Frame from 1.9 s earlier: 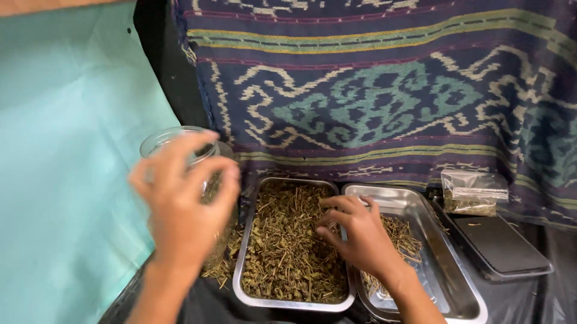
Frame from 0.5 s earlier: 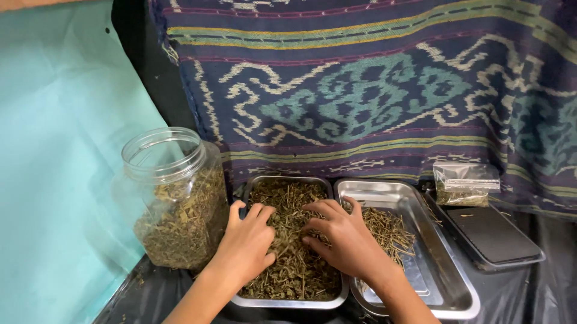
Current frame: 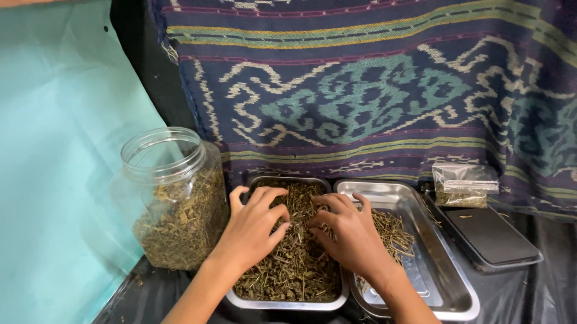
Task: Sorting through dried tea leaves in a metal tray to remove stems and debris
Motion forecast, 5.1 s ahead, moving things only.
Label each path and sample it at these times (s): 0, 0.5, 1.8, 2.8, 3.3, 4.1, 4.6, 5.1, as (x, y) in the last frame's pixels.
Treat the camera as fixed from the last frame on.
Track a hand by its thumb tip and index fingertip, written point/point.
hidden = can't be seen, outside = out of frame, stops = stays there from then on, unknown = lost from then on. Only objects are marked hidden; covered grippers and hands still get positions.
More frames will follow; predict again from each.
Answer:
thin dried tea stem: hidden hidden hidden (300, 235) (303, 233) (300, 235) (346, 209) hidden
left hand: (288, 223)/(284, 224) (284, 237)/(278, 235) (290, 239)/(289, 231) (298, 240)/(295, 235) (295, 239)/(291, 236) (286, 237)/(286, 232) (285, 240)/(288, 236) (291, 239)/(289, 235)
right hand: (313, 232)/(312, 228) (307, 244)/(297, 232) (309, 238)/(309, 233) (301, 245)/(302, 238) (310, 235)/(311, 232) (309, 238)/(311, 232) (342, 213)/(348, 213) (323, 222)/(325, 220)

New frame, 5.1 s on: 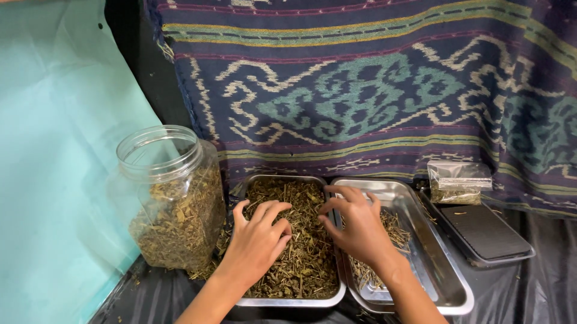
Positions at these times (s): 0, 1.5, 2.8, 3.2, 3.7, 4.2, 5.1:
pinch of dried tea leaves: hidden (295, 235) (295, 221) (179, 143) hidden hidden hidden
clump of dried tea leaves and stems: hidden hidden hidden hidden hidden (275, 196) (293, 226)
left hand: (288, 237)/(287, 234) (293, 237)/(294, 236) (291, 223)/(291, 218) (171, 150)/(170, 148) (308, 258)/(294, 217) (277, 204)/(277, 189) (291, 232)/(300, 219)
right hand: (320, 220)/(322, 218) (313, 246)/(314, 243) (305, 229)/(305, 227) (311, 236)/(313, 233) (313, 236)/(313, 232) (311, 238)/(313, 231) (312, 240)/(313, 231)

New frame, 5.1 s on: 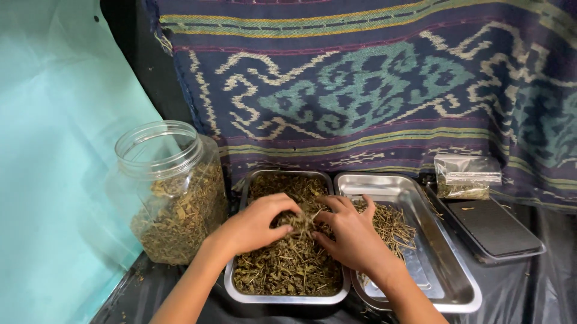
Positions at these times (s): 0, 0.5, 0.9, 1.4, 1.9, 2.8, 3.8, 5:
pinch of dried tea leaves: hidden hidden hidden hidden hidden hidden (299, 222) (268, 172)
left hand: (293, 228)/(302, 215) (284, 219)/(289, 208) (280, 218)/(282, 213) (280, 216)/(285, 211) (290, 222)/(293, 217) (284, 223)/(280, 221) (295, 228)/(294, 222) (265, 173)/(264, 166)
right hand: (315, 236)/(316, 226) (317, 230)/(315, 223) (321, 230)/(308, 218) (321, 222)/(318, 217) (314, 225)/(313, 227) (306, 227)/(309, 224) (302, 225)/(302, 222) (310, 216)/(309, 214)

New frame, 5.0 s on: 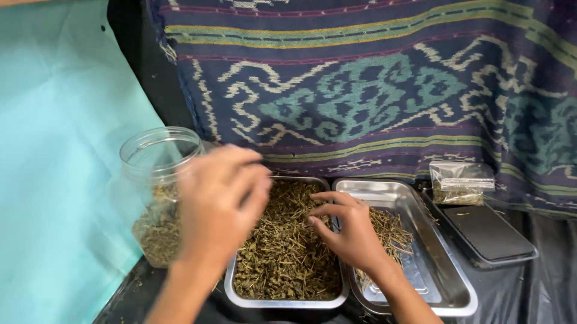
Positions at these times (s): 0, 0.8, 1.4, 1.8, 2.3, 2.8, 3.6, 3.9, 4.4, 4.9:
pinch of dried tea leaves: (270, 176) (206, 153) hidden hidden hidden hidden hidden hidden hidden hidden
small dried tea leaf sprig: hidden hidden hidden hidden hidden hidden (299, 225) (298, 226) (262, 185) (165, 138)
left hand: (267, 178)/(266, 170) (201, 152)/(204, 161) (286, 190)/(289, 179) (285, 227)/(288, 216) (286, 231)/(296, 216) (290, 232)/(290, 229) (296, 231)/(294, 221) (295, 231)/(293, 226) (260, 189)/(260, 185) (158, 141)/(165, 147)
right hand: (309, 220)/(309, 218) (311, 220)/(309, 218) (313, 221)/(311, 217) (313, 221)/(312, 217) (309, 227)/(307, 218) (306, 228)/(304, 221) (302, 228)/(302, 224) (302, 227)/(300, 224) (302, 233)/(304, 226) (301, 236)/(303, 229)

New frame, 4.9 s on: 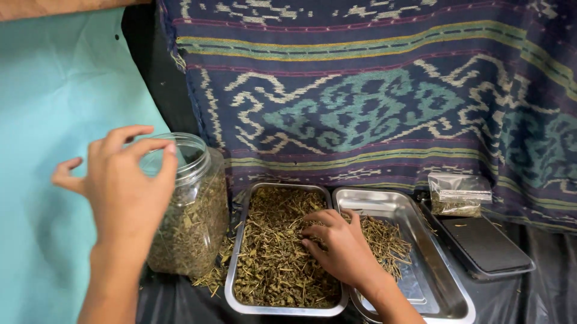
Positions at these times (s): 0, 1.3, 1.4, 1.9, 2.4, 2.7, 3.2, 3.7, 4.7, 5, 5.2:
thin dried tea stem: hidden (304, 235) (303, 235) (353, 220) hidden hidden hidden hidden hidden hidden hidden
thin dried tea stem: hidden hidden hidden hidden hidden hidden hidden (304, 240) (329, 222) (350, 216) hidden
left hand: (167, 147)/(173, 153) (299, 238)/(302, 229) (297, 238)/(300, 232) (287, 236)/(291, 230) (287, 234)/(290, 231) (286, 233)/(287, 229) (291, 241)/(291, 235) (293, 242)/(294, 234) (289, 235)/(291, 230) stops
right hand: (301, 243)/(303, 236) (306, 241)/(307, 238) (305, 242)/(307, 238) (356, 224)/(357, 223) (362, 225)/(359, 204) (319, 239)/(314, 196) (305, 257)/(313, 250) (311, 249)/(310, 245) (328, 227)/(328, 224) (353, 219)/(352, 220) (327, 232)/(327, 227)

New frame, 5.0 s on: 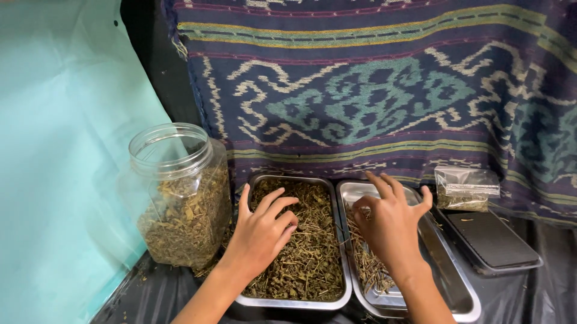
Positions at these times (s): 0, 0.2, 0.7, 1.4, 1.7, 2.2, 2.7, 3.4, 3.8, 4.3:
thin pale tea stem: hidden hidden hidden (305, 228) (321, 218) hidden hidden hidden hidden hidden
thin pale tea stem: hidden hidden hidden hidden hidden (304, 226) (354, 207) hidden hidden hidden
thin dried tea stem: hidden hidden hidden hidden hidden hidden hidden (332, 213) (341, 205) hidden
right hand: (357, 213)/(356, 214) (330, 226)/(330, 221) (317, 233)/(317, 231) (310, 233)/(312, 231) (324, 225)/(321, 218) (312, 234)/(310, 222) (357, 213)/(359, 208) (331, 219)/(330, 215) (339, 213)/(339, 205) (306, 236)/(309, 234)

